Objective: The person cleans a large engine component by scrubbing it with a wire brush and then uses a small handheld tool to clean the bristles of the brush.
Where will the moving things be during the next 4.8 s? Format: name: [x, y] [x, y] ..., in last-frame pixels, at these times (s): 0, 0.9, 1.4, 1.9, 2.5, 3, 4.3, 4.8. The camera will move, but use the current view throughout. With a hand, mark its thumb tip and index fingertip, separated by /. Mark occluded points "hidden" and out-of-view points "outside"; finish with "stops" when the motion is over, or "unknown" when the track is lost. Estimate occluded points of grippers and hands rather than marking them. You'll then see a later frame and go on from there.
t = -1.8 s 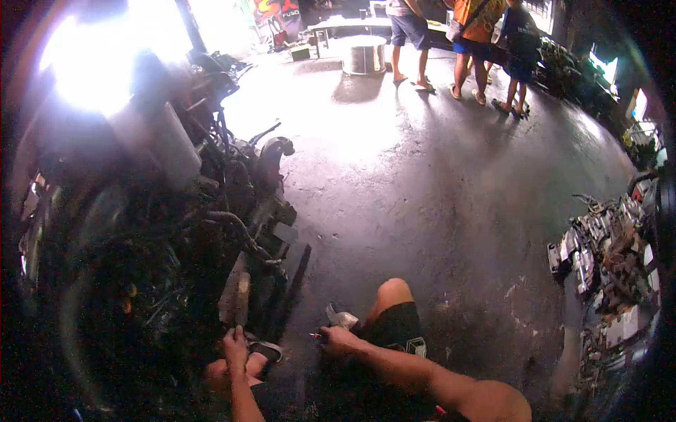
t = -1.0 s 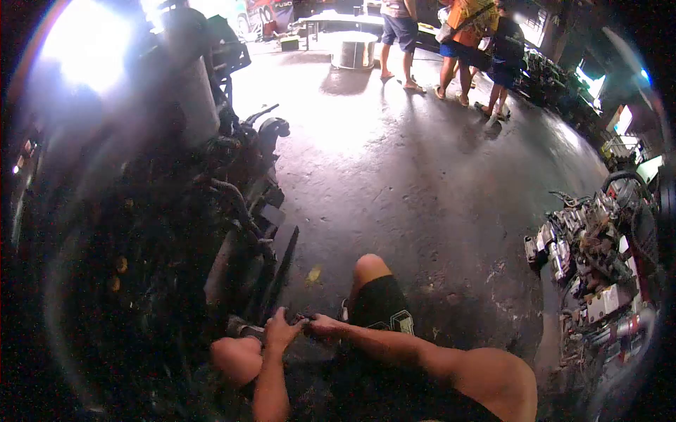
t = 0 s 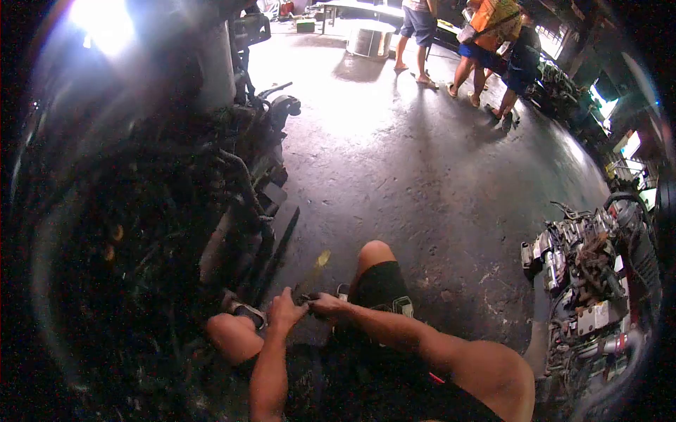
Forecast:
right hand: [304, 301]/[299, 299] [307, 313]/[311, 304] [310, 313]/[313, 303] [306, 308]/[310, 304] [310, 310]/[308, 303] [308, 309]/[307, 303] [309, 318]/[309, 305] [312, 314]/[314, 305]

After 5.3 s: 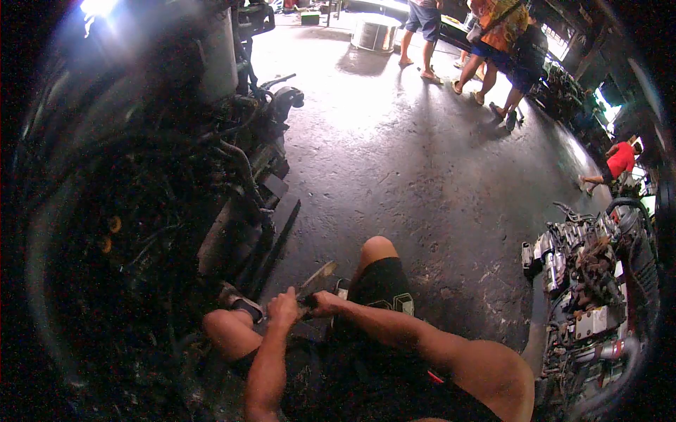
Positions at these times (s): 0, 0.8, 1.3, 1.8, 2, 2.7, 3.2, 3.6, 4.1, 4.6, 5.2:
wooden wire brush: [311, 282] [311, 282] [310, 281] [308, 262] [279, 252] [184, 135] [122, 218] [211, 123] [237, 116] [232, 143] [240, 96]
left hand: [299, 305]/[290, 294] [297, 307]/[289, 295] [298, 305]/[289, 294] [299, 284]/[288, 279] [274, 288]/[266, 282] [182, 176]/[166, 167] [136, 277]/[123, 270] [202, 177]/[180, 169] [229, 150]/[227, 157] [231, 180]/[243, 189] [244, 137]/[243, 135]

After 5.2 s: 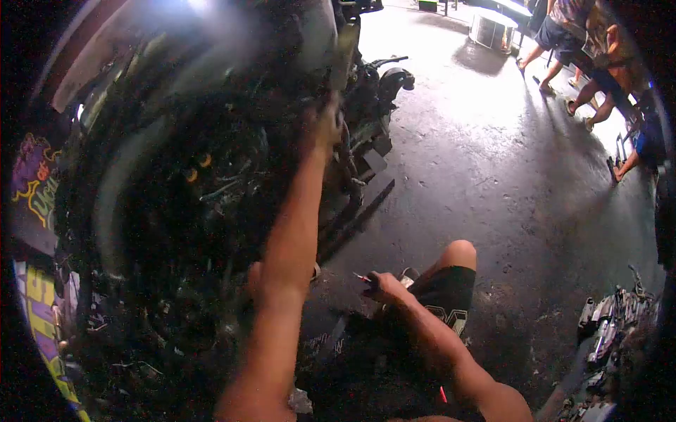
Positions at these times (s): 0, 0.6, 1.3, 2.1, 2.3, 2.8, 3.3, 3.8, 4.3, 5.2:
wooden wire brush: [340, 69] [316, 128] [337, 57] [410, 143] [365, 223] [354, 260] [386, 252] [394, 255] [389, 251] [345, 257]
left hand: [340, 106]/[340, 104] [316, 150]/[327, 158] [335, 94]/[332, 100] [385, 161]/[376, 168] [354, 242]/[343, 238] [333, 271]/[336, 261] [359, 271]/[366, 257] [366, 271]/[375, 258] [366, 268]/[370, 256] [325, 269]/[330, 259]
right hand: [366, 288]/[371, 277] [362, 292]/[366, 281] [369, 291]/[373, 282] [367, 291]/[372, 280] [375, 292]/[379, 282] [367, 291]/[372, 284] [364, 270]/[366, 280] [371, 271]/[368, 272] [365, 279]/[369, 274] [360, 288]/[367, 279]

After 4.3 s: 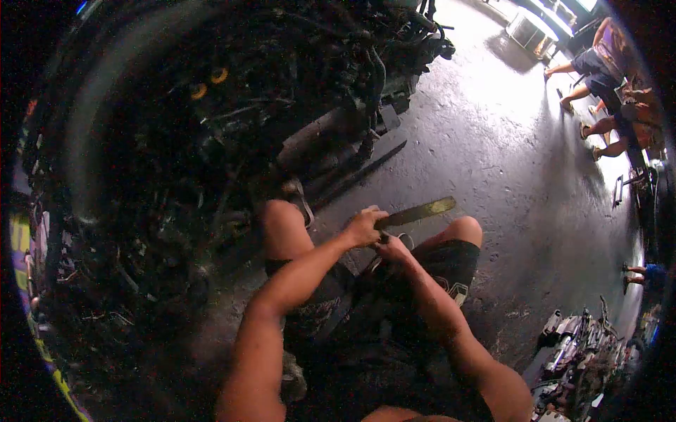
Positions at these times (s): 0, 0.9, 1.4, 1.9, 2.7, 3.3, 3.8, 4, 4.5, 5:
wooden wire brush: [410, 215] [359, 212] [349, 164] [357, 173] [363, 165] [375, 187] [375, 184] [377, 185] [369, 181] [372, 191]
red and black utility knife: [382, 238] [376, 243] [385, 213] [393, 206] [383, 215] [391, 215] stops
left hand: [382, 228]/[388, 216] [335, 222]/[341, 212] [346, 190]/[328, 177] [352, 193]/[340, 187] [342, 187]/[335, 176] [356, 201]/[357, 187] [350, 199]/[350, 184] [349, 198]/[352, 183] [343, 196]/[345, 181] [348, 201]/[348, 186]
right hand: [372, 238]/[375, 234] [367, 248]/[373, 239] [380, 222]/[380, 217] [389, 216]/[391, 215] [380, 229]/[383, 222] [385, 221]/[388, 219] [384, 220]/[387, 212] [386, 219]/[388, 216] [387, 222]/[387, 218] [384, 225]/[389, 225]

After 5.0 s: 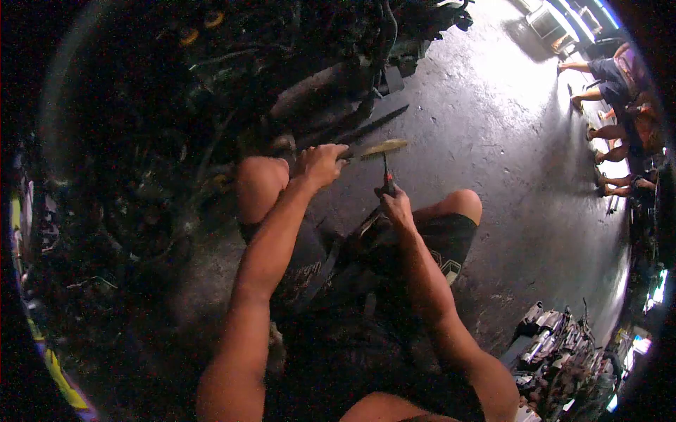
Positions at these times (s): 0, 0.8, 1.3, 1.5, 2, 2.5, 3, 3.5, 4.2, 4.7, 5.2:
wooden wire brush: [370, 152] [370, 138] [376, 142] [386, 152] [385, 149] [369, 141] [365, 132] [368, 132] [360, 131] [356, 123] [251, 75]
left hand: [343, 160]/[344, 144] [353, 157]/[346, 141] [362, 166]/[352, 160] [367, 164]/[360, 164] [364, 161]/[360, 163] [354, 162]/[346, 152] [350, 154]/[341, 140] [353, 151]/[346, 136] [350, 150]/[344, 146] [343, 146]/[335, 141] [265, 117]/[250, 122]
right hand: [379, 190]/[384, 190] [377, 195]/[380, 184] [370, 195]/[378, 183] [374, 187]/[380, 183] [381, 180]/[381, 178] [381, 183]/[378, 181] [388, 176]/[385, 173] [393, 175]/[387, 176] [383, 180]/[381, 181] [380, 193]/[379, 181] [379, 195]/[379, 183]

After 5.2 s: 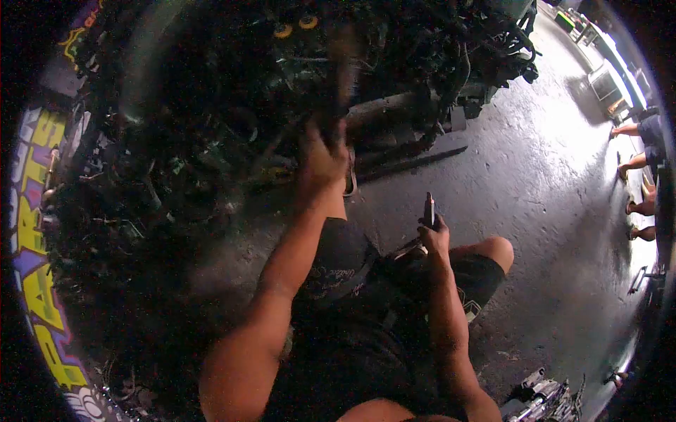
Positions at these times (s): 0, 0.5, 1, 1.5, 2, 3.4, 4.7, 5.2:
wooden wire brush: [340, 84] [321, 80] [313, 76] [320, 75] [316, 71] [318, 70] [325, 84] [326, 85]
red and black utility knife: [430, 211] [427, 210] [426, 209] [423, 209] [423, 209] [422, 212] [418, 216] [416, 214]
left hand: [345, 125]/[330, 125] [322, 112]/[308, 108] [315, 104]/[303, 98] [325, 104]/[315, 102] [324, 101]/[312, 100] [325, 102]/[334, 110] [339, 114]/[342, 125] [334, 116]/[341, 123]
right hand: [424, 224]/[426, 213] [422, 220]/[425, 212] [420, 223]/[423, 215] [417, 221]/[422, 217] [416, 221]/[421, 217] [416, 226]/[423, 219] [411, 228]/[419, 221] [408, 228]/[416, 222]

